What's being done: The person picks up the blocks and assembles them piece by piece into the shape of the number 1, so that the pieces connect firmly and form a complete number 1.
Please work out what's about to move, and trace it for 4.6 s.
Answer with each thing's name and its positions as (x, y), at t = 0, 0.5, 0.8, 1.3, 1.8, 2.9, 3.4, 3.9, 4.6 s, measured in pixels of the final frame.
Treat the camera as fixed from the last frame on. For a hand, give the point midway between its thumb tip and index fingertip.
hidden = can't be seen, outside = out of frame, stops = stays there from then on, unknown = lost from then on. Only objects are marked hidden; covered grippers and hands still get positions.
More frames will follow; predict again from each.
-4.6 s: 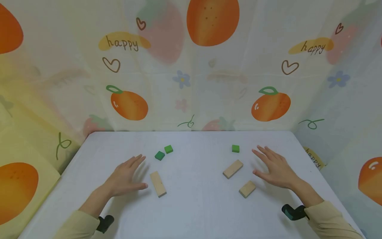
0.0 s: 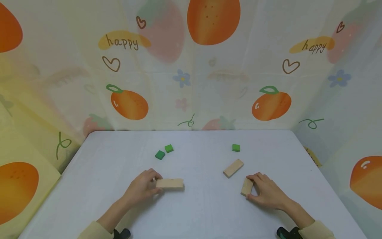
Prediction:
long wooden block: (170, 184) (181, 190) (188, 194) (196, 204) (200, 208) (202, 213) stops
left hand: (158, 185) (168, 191) (175, 195) (184, 204) (188, 209) (190, 216) stops

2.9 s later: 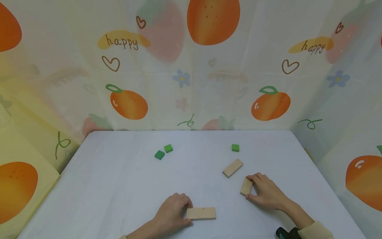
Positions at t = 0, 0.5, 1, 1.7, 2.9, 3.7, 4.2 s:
short wooden block: (247, 187) (246, 187) (246, 187) (246, 187) (228, 186) (213, 192) (206, 195)
right hand: (242, 186) (242, 186) (242, 186) (242, 186) (224, 185) (210, 192) (202, 194)

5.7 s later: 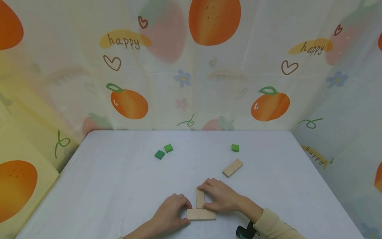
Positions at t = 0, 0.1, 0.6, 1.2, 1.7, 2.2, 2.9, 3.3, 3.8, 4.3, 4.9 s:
long wooden block: (232, 168) (232, 168) (232, 168) (232, 168) (232, 168) (232, 168) (232, 168) (232, 168) (231, 168) (229, 168) (220, 169)
right hand: (196, 196) (197, 196) (196, 194) (207, 176) (223, 165) (230, 165) (232, 167) (230, 167) (230, 167) (228, 167) (219, 167)

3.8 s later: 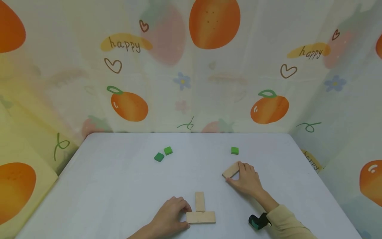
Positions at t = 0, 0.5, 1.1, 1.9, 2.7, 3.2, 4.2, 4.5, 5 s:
long wooden block: (231, 170) (229, 171) (220, 171) (207, 170) (200, 174) (198, 176) stops
right hand: (229, 170) (228, 170) (218, 170) (206, 169) (198, 172) (196, 174) (194, 174) stops

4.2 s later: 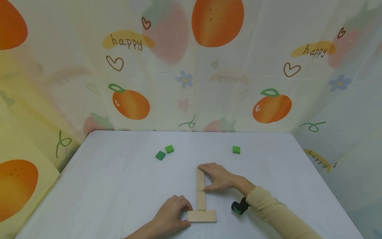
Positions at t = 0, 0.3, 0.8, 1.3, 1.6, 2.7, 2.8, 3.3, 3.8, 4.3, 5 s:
right hand: (197, 177) (197, 174) (196, 175) (196, 174) (195, 175) (206, 161) (209, 158) (222, 152) (232, 148) (235, 149) (235, 149)

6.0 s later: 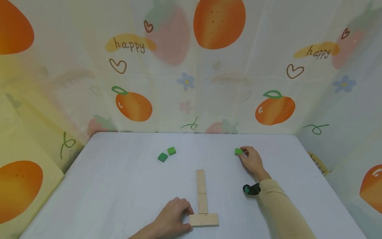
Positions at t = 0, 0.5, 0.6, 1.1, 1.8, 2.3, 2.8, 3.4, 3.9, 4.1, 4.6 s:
small light green block: (239, 151) (238, 151) (238, 151) (234, 149) (224, 149) (215, 151) (209, 157) (205, 162) (203, 164) stops
right hand: (236, 151) (235, 151) (235, 151) (232, 149) (222, 149) (214, 151) (207, 156) (203, 160) (201, 162) stops

